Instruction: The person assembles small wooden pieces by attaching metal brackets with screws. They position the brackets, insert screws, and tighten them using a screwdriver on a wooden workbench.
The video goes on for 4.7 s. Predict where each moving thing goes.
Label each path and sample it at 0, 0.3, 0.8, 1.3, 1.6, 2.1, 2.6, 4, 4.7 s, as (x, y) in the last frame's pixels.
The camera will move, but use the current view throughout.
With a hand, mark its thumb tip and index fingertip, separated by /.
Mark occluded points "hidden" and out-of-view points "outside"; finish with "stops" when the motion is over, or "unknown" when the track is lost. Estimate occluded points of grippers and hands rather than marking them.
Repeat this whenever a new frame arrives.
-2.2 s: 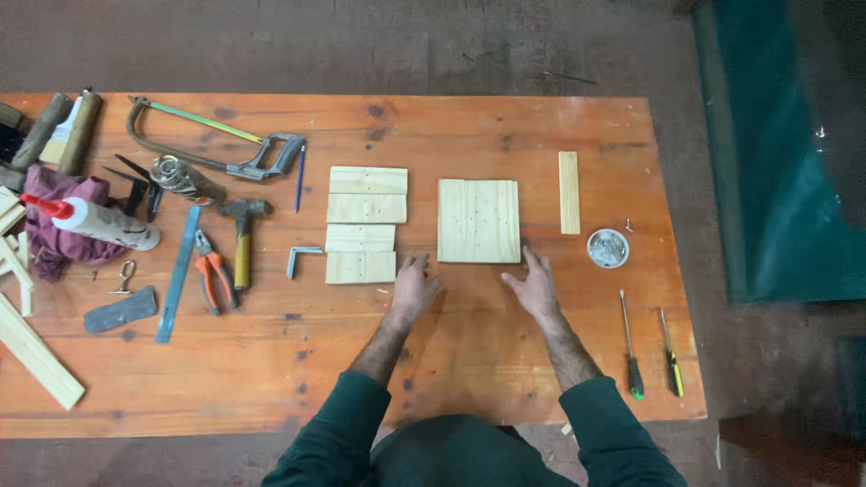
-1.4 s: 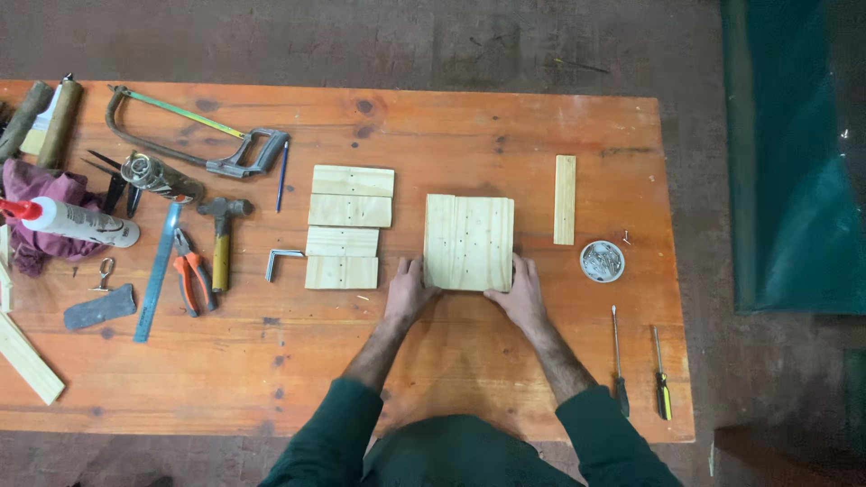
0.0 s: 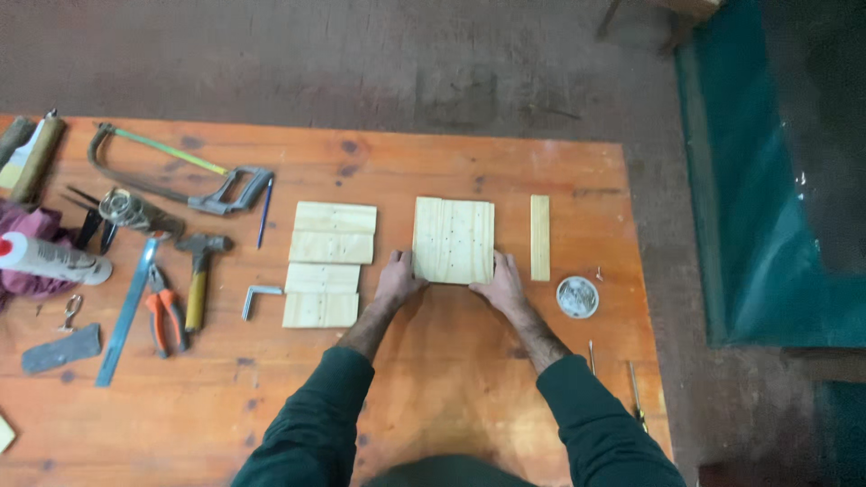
pair of longer drilled wooden slats: (333, 233) (333, 233) (333, 233) (333, 233) (333, 233) (324, 236) (371, 275) (428, 375) (423, 374)
left hand: (428, 283)/(414, 256) (435, 274)/(419, 244) (421, 300)/(408, 274) (305, 305)/(294, 289) (291, 253)/(285, 237) (298, 236)/(296, 226) (333, 277)/(330, 267) (391, 369)/(388, 359) (257, 322)/(254, 321)
right hand: (469, 286)/(491, 249) (475, 275)/(496, 237) (445, 304)/(460, 275) (371, 302)/(386, 274) (368, 249)/(390, 239) (352, 228)/(363, 223) (410, 280)/(414, 267) (466, 382)/(472, 360) (312, 316)/(313, 311)

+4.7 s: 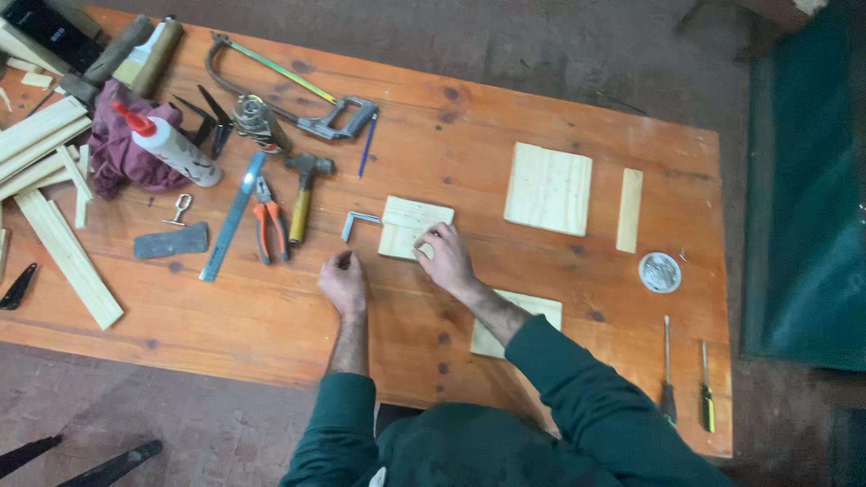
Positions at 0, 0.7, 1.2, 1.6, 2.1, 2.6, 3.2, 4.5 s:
metal L-bracket: (355, 218) (359, 210) (359, 216) (371, 241) (481, 287) (514, 305) (513, 304) (521, 305)
left hand: (354, 253)/(351, 251) (355, 237)/(350, 238) (354, 245)/(351, 244) (366, 267)/(365, 266) (473, 306)/(470, 307) (505, 318)/(499, 315) (507, 321)/(498, 320) (486, 302)/(479, 301)
right hand: (415, 252)/(417, 248) (385, 219)/(387, 216) (385, 224)/(388, 222) (398, 240)/(402, 237) (498, 288)/(499, 279) (525, 295)/(522, 289) (517, 296)/(513, 289) (556, 310)/(554, 304)

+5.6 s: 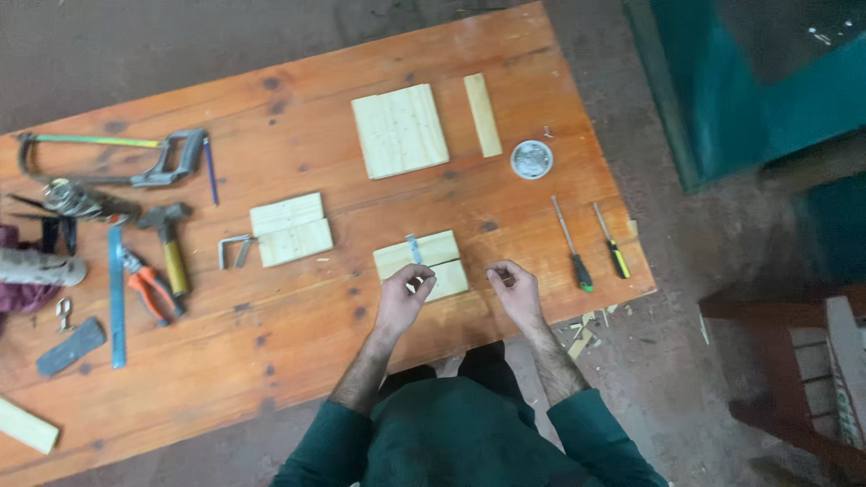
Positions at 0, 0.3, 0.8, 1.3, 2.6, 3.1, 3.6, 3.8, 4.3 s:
green and black screwdriver: (572, 249) (572, 249) (572, 249) (572, 249) (490, 261) (456, 260) (468, 257) (472, 255) (471, 248)
small silver screw: hidden hidden hidden hidden (444, 209) (389, 252) (413, 242) stops
left hand: (434, 280)/(433, 274) (485, 241)/(486, 238) (521, 175)/(521, 169) (523, 170)/(525, 166) (439, 206)/(438, 200) (392, 255)/(389, 244) (413, 254)/(412, 245) stops
right hand: (490, 271)/(487, 267) (531, 243)/(528, 238) (542, 179)/(541, 173) (546, 189)/(546, 185) (484, 267)/(483, 260) (460, 278)/(451, 256) (481, 270)/(480, 249) (485, 265)/(486, 246) (484, 260)/(484, 242)

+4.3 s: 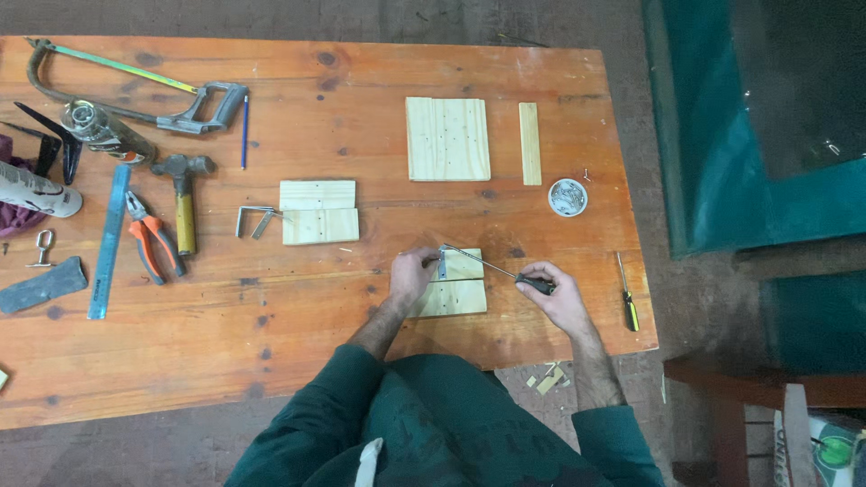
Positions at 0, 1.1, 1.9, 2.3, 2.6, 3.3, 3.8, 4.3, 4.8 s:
green and black screwdriver: (506, 272) (469, 253) (462, 251) (450, 251) (441, 252) stops
right hand: (515, 286)/(519, 268) (484, 260)/(481, 248) (476, 257)/(478, 249) (460, 249)/(472, 245) (459, 250)/(452, 241) (456, 249)/(456, 242) (455, 249)/(456, 244) (464, 252)/(460, 247) (462, 251)/(459, 252)

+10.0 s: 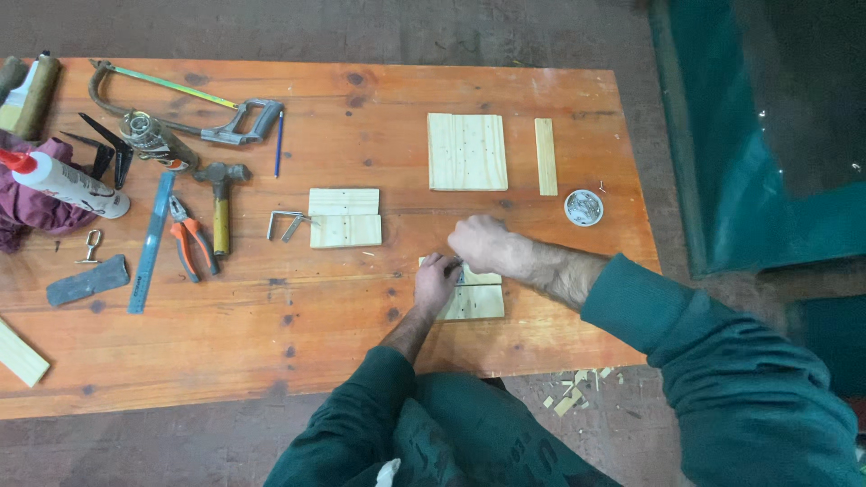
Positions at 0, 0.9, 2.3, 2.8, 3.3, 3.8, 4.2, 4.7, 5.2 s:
green and black screwdriver: hidden hidden (460, 260) (482, 263) (507, 266) (507, 285) (486, 277) (472, 283) (570, 296)
left hand: (461, 270)/(460, 262) (459, 270)/(457, 265) (460, 270)/(460, 262) (458, 270)/(458, 263) (460, 268)/(458, 265) (458, 267)/(458, 263) (430, 268)/(430, 264) (425, 281)/(424, 279) (516, 292)/(515, 288)
right hand: (473, 251)/(470, 249) (462, 261)/(463, 256) (476, 256)/(476, 257) (465, 263)/(467, 261) (515, 272)/(519, 267) (513, 289)/(515, 285) (495, 285)/(497, 279) (481, 295)/(478, 287) (582, 316)/(582, 307)

